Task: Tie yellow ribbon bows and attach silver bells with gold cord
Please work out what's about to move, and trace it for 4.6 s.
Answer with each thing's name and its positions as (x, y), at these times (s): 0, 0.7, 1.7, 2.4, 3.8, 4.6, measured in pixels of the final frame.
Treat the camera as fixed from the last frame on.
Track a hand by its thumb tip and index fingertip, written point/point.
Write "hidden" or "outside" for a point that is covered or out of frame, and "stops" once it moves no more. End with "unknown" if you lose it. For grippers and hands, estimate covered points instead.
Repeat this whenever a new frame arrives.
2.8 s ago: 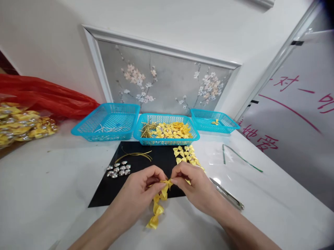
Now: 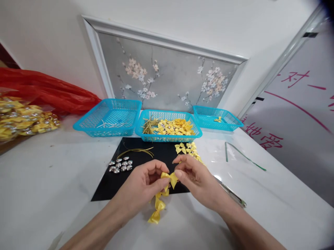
yellow ribbon bow: (170, 178) (192, 177) (203, 177) (203, 177) hidden hidden
yellow ribbon bow: (163, 193) (163, 193) (163, 193) (162, 187) (169, 178) (169, 177)
left hand: (174, 178)/(170, 176) (165, 163)/(165, 161) (164, 163)/(165, 161) (154, 159)/(157, 158) (171, 176)/(170, 170) (167, 176)/(172, 176)
right hand: (177, 172)/(174, 166) (196, 170)/(191, 159) (213, 164)/(206, 158) (171, 183)/(168, 188) (166, 182)/(167, 182) (176, 174)/(175, 176)

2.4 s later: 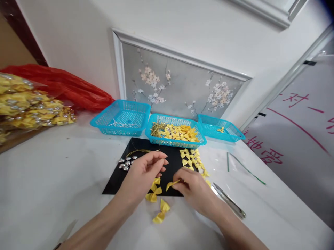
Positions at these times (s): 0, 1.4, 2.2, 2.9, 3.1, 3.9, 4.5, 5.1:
yellow ribbon bow: (173, 184) (185, 175) (182, 174) (181, 178) (180, 178) (181, 176) (183, 174) (183, 171)
left hand: (166, 159)/(168, 159) (181, 175)/(180, 170) (176, 176)/(180, 176) (174, 180)/(174, 184) (172, 180)/(173, 186) (178, 181)/(177, 169) (176, 169)/(176, 170) (177, 170)/(176, 171)
right hand: (178, 184)/(175, 188) (176, 181)/(176, 181) (184, 175)/(183, 177) (184, 179)/(183, 182) (183, 180)/(182, 182) (182, 176)/(182, 174) (183, 177)/(183, 170) (178, 175)/(182, 163)

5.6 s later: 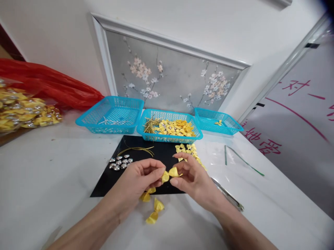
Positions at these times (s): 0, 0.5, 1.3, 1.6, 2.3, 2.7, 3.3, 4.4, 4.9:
yellow ribbon bow: (169, 174) (169, 173) (168, 174) (169, 176) (167, 172) (171, 179) (174, 177) (189, 183) (186, 185)
left hand: (169, 169)/(167, 171) (168, 167)/(167, 166) (176, 178)/(171, 165) (177, 184)/(174, 170) (172, 169)/(175, 177) (176, 176)/(174, 189) (175, 173)/(171, 182) (155, 153)/(155, 154) (156, 155)/(157, 156)
right hand: (171, 180)/(174, 159) (174, 171)/(175, 159) (176, 170)/(176, 158) (175, 170)/(175, 158) (175, 170)/(173, 160) (171, 170)/(173, 174) (176, 164)/(179, 172) (190, 177)/(189, 182) (190, 190)/(191, 184)

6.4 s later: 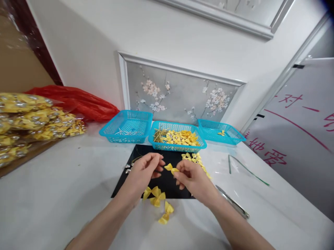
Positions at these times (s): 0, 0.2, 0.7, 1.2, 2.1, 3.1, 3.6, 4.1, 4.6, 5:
yellow ribbon bow: (171, 169) (175, 172) (176, 171) (173, 170) (178, 169) (180, 175) (175, 171) (177, 176) stops
left hand: (163, 155)/(165, 160) (173, 162)/(175, 170) (178, 170)/(177, 168) (184, 174)/(180, 177) (181, 170)/(176, 174) (180, 167)/(179, 175) (175, 167)/(173, 176) (178, 168)/(175, 174) (175, 167)/(170, 170) (175, 168)/(171, 168)
right hand: (175, 172)/(177, 176) (187, 168)/(180, 171) (181, 166)/(181, 171) (178, 167)/(181, 173) (178, 168)/(180, 173) (179, 165)/(180, 173) (176, 169)/(178, 176) (177, 170)/(179, 177) (169, 179)/(175, 180) (180, 173)/(181, 174)

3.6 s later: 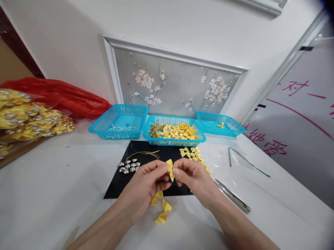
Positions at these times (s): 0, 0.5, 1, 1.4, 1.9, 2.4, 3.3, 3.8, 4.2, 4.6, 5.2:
yellow ribbon bow: (170, 169) (172, 176) (171, 171) (172, 172) (180, 158) (172, 153) stops
yellow ribbon bow: (164, 212) (164, 212) (164, 212) (164, 212) (164, 212) (164, 212) (163, 196) (172, 173) (174, 171) stops
left hand: (171, 164)/(169, 175) (173, 166)/(170, 172) (170, 165)/(166, 168) (171, 166)/(166, 165) (154, 149)/(156, 151) (147, 149)/(151, 150) (158, 153)/(161, 156) (172, 166)/(172, 171) (171, 163)/(173, 166) (175, 171)/(174, 168) (170, 161)/(173, 163)
right hand: (171, 168)/(174, 174) (173, 168)/(175, 176) (164, 178)/(171, 178) (176, 171)/(178, 171) (186, 154)/(188, 161) (181, 149)/(179, 151) (172, 192)/(171, 197) (188, 164)/(182, 163) (175, 171)/(178, 175) (177, 165)/(182, 175) (177, 166)/(179, 173)

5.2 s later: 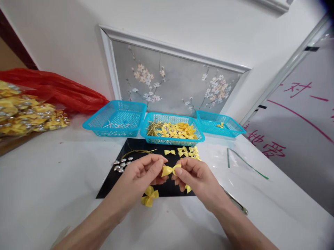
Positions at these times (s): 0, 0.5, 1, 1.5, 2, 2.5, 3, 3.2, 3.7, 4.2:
yellow ribbon bow: (172, 170) (171, 172) (169, 172) (168, 170) (169, 175) (171, 159) (166, 162) stops
left hand: (166, 162)/(169, 163) (169, 168)/(169, 164) (166, 167)/(166, 166) (166, 165)/(165, 167) (167, 167)/(166, 169) (152, 157)/(154, 154) (141, 153)/(144, 151) (141, 153)/(144, 151) (141, 153)/(144, 151) (142, 155)/(146, 153)
right hand: (174, 167)/(176, 174) (176, 165)/(179, 172) (174, 164)/(176, 163) (167, 175)/(170, 160) (174, 167)/(174, 160) (177, 156)/(176, 153) (163, 179)/(157, 178) (153, 189)/(143, 185) (175, 163)/(169, 166) (170, 154)/(167, 158)

